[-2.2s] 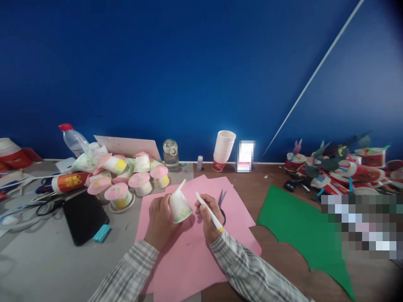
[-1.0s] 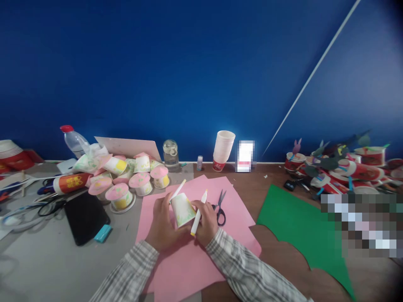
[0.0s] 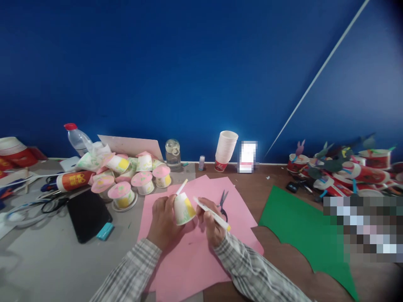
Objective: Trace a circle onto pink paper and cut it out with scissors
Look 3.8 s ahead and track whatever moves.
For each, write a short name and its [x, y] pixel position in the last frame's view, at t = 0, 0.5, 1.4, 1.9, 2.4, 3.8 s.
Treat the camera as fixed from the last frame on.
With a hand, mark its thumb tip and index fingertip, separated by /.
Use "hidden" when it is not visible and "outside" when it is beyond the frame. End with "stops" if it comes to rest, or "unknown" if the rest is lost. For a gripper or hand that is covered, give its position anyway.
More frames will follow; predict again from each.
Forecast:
right hand: [207, 211]/[199, 200] [200, 212]/[194, 212] stops

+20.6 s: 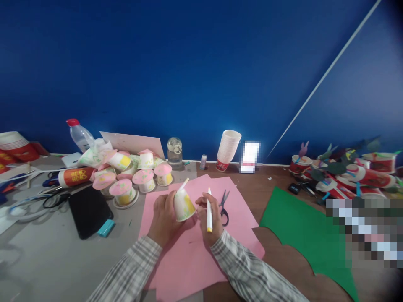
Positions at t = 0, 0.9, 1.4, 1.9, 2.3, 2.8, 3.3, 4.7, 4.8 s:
white paper cup with yellow and green coloring: [184, 206] [195, 208] [192, 207] [187, 203] stops
white marker with yellow end: [209, 212] [208, 212] [206, 212] [199, 210] [214, 203] [222, 211] [207, 208] [200, 206] [223, 184]
yellow marker cap: hidden hidden hidden hidden hidden [170, 199] [177, 203] [179, 216] [202, 186]
left hand: [189, 213]/[176, 191] [166, 201]/[173, 194] [171, 203]/[175, 199] [176, 205]/[176, 200] [173, 205]/[175, 197] [171, 203]/[174, 191] [173, 207]/[175, 202] [171, 222]/[175, 208] [169, 205]/[170, 195]
right hand: [200, 207]/[203, 196] [194, 213]/[204, 193] [193, 212]/[200, 194] [189, 210]/[197, 192] [204, 199]/[209, 185] [216, 199]/[204, 191] [202, 195]/[198, 204] [203, 193]/[195, 209] [215, 175]/[209, 186]

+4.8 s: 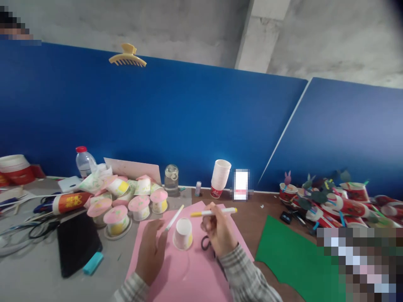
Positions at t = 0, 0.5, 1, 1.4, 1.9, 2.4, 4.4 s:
white paper cup with yellow and green coloring: [183, 234] [183, 234] [183, 234] [183, 234] [182, 229] [180, 227] [179, 225]
white marker with yellow end: [215, 212] [193, 210] [180, 209] stops
yellow marker cap: [196, 214] [186, 216] [179, 218] [178, 219] hidden hidden hidden
left hand: [164, 234]/[166, 223] [168, 238]/[172, 229] [169, 237]/[173, 222] [170, 238]/[174, 230] [168, 242]/[173, 229] [167, 235]/[171, 230] [168, 240]/[169, 230]

